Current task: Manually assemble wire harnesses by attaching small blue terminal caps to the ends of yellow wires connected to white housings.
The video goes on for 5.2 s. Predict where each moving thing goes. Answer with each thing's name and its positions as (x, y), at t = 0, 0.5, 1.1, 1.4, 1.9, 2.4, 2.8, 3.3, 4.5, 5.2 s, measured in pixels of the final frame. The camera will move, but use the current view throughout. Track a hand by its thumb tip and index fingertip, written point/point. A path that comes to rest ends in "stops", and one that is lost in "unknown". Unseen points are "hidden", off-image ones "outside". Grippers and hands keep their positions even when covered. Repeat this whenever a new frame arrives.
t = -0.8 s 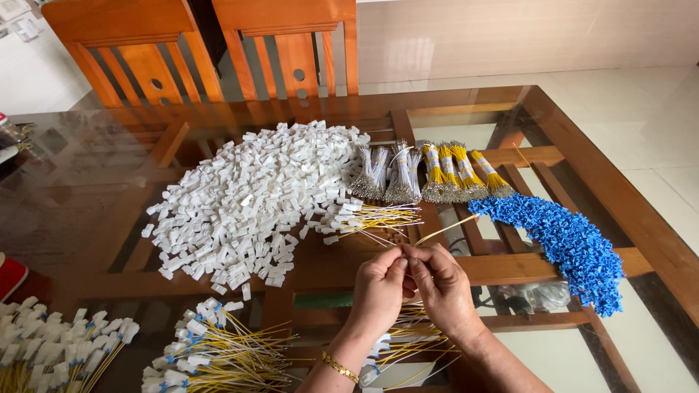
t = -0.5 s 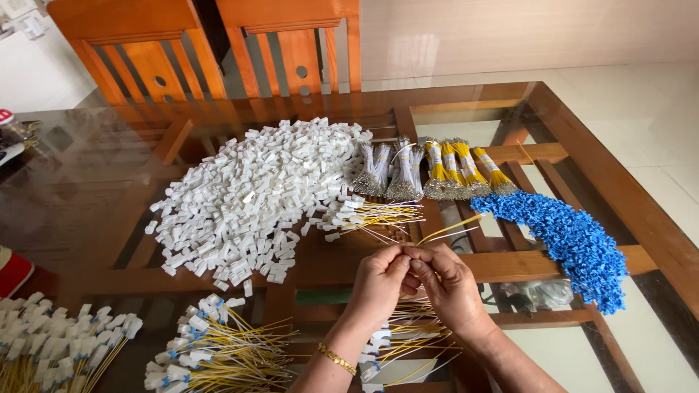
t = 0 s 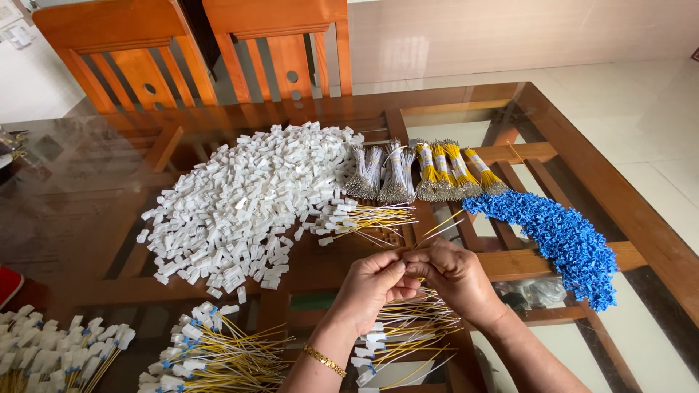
white connector with yellow and white wires: (428, 235) (420, 232) (422, 240) (417, 239) (389, 279) (389, 279) hidden hidden hidden hidden
white connector with yellow and white wires: hidden hidden hidden hidden hidden (344, 242) (420, 222) (412, 233) (437, 229) outside
left hand: (403, 267)/(414, 255) (407, 266)/(409, 246) (400, 280)/(406, 266) (393, 283)/(400, 273) (351, 265)/(358, 253) (335, 252)/(333, 255) (390, 261)/(395, 249) (404, 264)/(407, 248) (402, 251)/(405, 243) (452, 187)/(455, 190)
right hand: (409, 271)/(406, 260) (422, 262)/(418, 251) (443, 249)/(439, 244) (470, 236)/(471, 234) (475, 212)/(494, 226) (456, 244)/(456, 238) (413, 258)/(407, 249) (411, 258)/(406, 245) (509, 219)/(510, 214) (591, 204)/(593, 194)

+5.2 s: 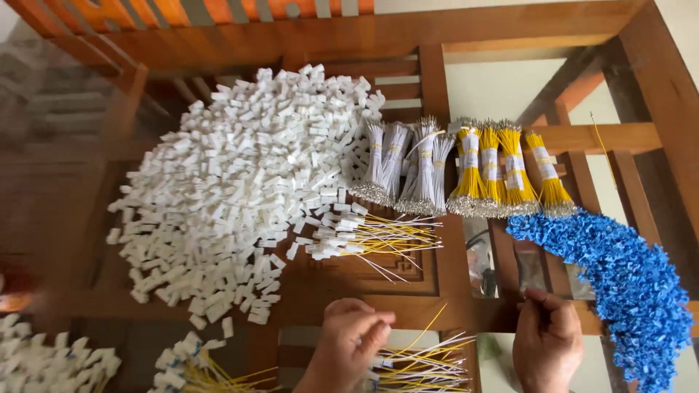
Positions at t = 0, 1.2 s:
left hand: (388, 328)/(395, 322) (339, 263)/(342, 254)
right hand: (531, 306)/(533, 299) (506, 237)/(498, 228)

